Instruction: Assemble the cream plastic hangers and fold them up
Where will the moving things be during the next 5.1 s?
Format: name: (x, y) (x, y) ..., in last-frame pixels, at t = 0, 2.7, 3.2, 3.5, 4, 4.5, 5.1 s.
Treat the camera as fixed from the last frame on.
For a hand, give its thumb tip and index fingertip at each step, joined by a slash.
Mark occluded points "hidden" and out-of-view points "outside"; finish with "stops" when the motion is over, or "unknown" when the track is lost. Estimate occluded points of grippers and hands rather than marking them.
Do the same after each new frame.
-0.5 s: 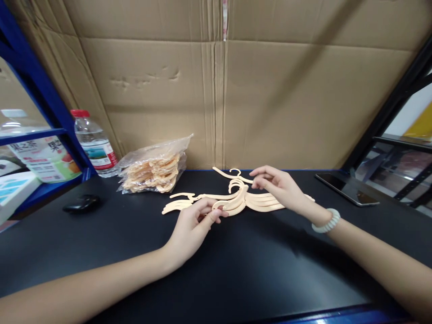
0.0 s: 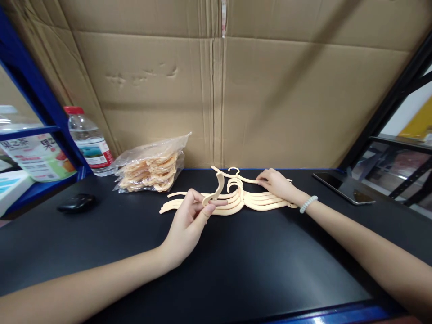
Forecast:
cream folding plastic hanger: (244, 180) (243, 202) (242, 203) (239, 205) (242, 187) (246, 181) (245, 207)
left hand: (217, 203)/(203, 209) (204, 212)/(197, 215) (201, 212)/(194, 212) (201, 215)/(190, 212) (200, 207)/(188, 211) (212, 239)/(212, 245) (215, 258)/(230, 235)

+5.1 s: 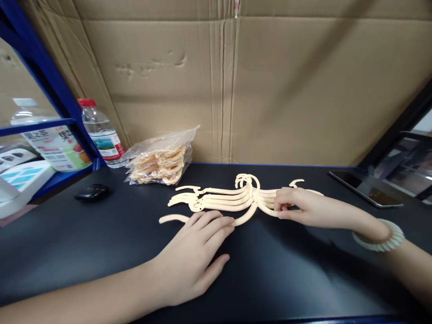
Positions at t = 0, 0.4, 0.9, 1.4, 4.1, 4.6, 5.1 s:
cream folding plastic hanger: (255, 203) (255, 203) (255, 201) (252, 189) stops
cream folding plastic hanger: (254, 198) (254, 198) (253, 196) (251, 184) stops
stack of cream plastic hangers: (252, 192) (252, 192) (253, 188) (252, 179) stops
left hand: (223, 254)/(239, 232) (225, 249)/(236, 220) (229, 251)/(233, 215) (229, 236)/(235, 205) (222, 234)/(235, 219) (222, 234)/(235, 220) (219, 226)/(227, 213)
right hand: (279, 212)/(284, 218) (280, 210)/(284, 212) (259, 218)/(254, 188) (253, 197)/(250, 178) unknown

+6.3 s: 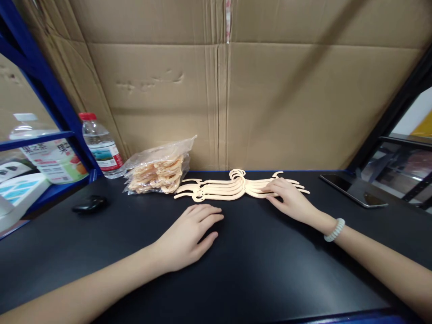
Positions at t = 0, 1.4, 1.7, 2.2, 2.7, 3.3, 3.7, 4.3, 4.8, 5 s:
cream folding plastic hanger: (245, 192) (246, 190) (251, 183) (256, 183) (245, 191) (242, 194) (242, 193) (241, 193) (242, 220) (243, 224)
left hand: (215, 232)/(227, 220) (214, 230)/(220, 215) (214, 224)/(218, 213) (211, 212)/(211, 205) (214, 220)/(219, 201) (209, 203)/(212, 207) (208, 203)/(211, 207) (209, 203)/(211, 206) (212, 206)/(207, 205) (214, 207)/(208, 211)
right hand: (269, 196)/(261, 194) (266, 200)/(266, 203) (271, 194)/(271, 194) (278, 194)/(274, 191) (267, 206)/(261, 205) (276, 193)/(275, 194) (279, 191)/(274, 190) (277, 192)/(271, 182) (271, 203)/(263, 193) (267, 201)/(262, 184)

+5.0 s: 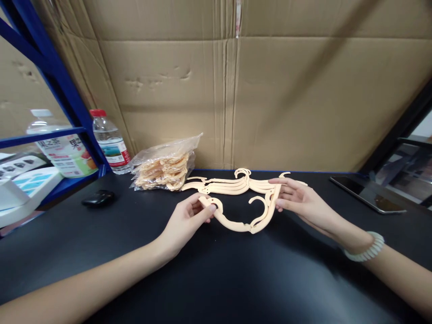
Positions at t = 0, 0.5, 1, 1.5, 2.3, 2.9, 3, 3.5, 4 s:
cream folding plastic hanger: (248, 225) (238, 232) (241, 224) (247, 213) (243, 225) (243, 231) (243, 231) (241, 227) (242, 226)
left hand: (220, 206)/(213, 210) (225, 207)/(223, 212) (229, 220)/(230, 201) (229, 237)/(238, 201) (232, 246)/(246, 212) (233, 252)/(244, 223) (233, 252)/(244, 222) (233, 250)/(242, 221) (231, 244)/(239, 218)
right hand: (275, 201)/(269, 184) (259, 233)/(249, 229) (263, 240)/(242, 217) (261, 227)/(245, 207) (259, 233)/(242, 211) (259, 228)/(244, 216) (259, 228)/(243, 218) (259, 231)/(242, 218) (266, 225)/(252, 217)

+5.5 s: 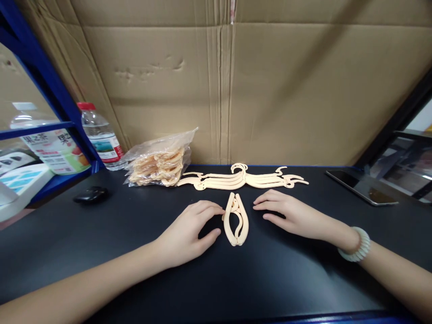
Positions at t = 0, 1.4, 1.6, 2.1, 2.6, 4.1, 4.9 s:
cream folding plastic hanger: (236, 220) (231, 217) (232, 216) (230, 213) (225, 217) stops
cream folding plastic hanger: (245, 183) (247, 183) (247, 182) (246, 176) (267, 157) (244, 181) (240, 176)
left hand: (217, 231)/(228, 216) (222, 238)/(236, 221) (223, 241)/(239, 218) (227, 250)/(247, 233) (211, 199)/(211, 187) (209, 197)/(209, 188) (207, 195)/(206, 187)
right hand: (265, 215)/(252, 211) (273, 190)/(269, 191) (272, 189)/(271, 191) (273, 185)/(272, 188) (289, 172)/(288, 170) (282, 182)/(282, 182) (276, 188)/(272, 178)

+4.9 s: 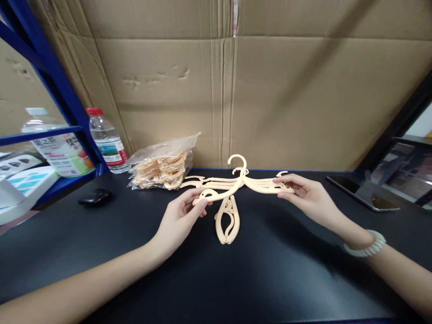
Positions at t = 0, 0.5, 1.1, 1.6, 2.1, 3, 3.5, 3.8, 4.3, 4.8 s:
cream folding plastic hanger: (242, 181) (246, 193) (244, 228) (245, 233) (249, 231) (253, 218) (250, 215) stops
left hand: (210, 198)/(210, 191) (207, 194)/(204, 196) (232, 215)/(227, 219) (233, 217)/(230, 217) (233, 219)/(234, 206) (231, 253)/(243, 232) (229, 251)/(243, 228) (229, 252)/(244, 228) (225, 235)/(238, 218) (218, 218)/(225, 207)
right hand: (277, 192)/(274, 182) (286, 181)/(286, 175) (265, 237)/(243, 231) (265, 254)/(240, 241) (261, 246)/(236, 225) (260, 231)/(248, 218) (260, 228)/(252, 216) (261, 227)/(250, 216) (266, 215)/(256, 213) (283, 192)/(273, 183)

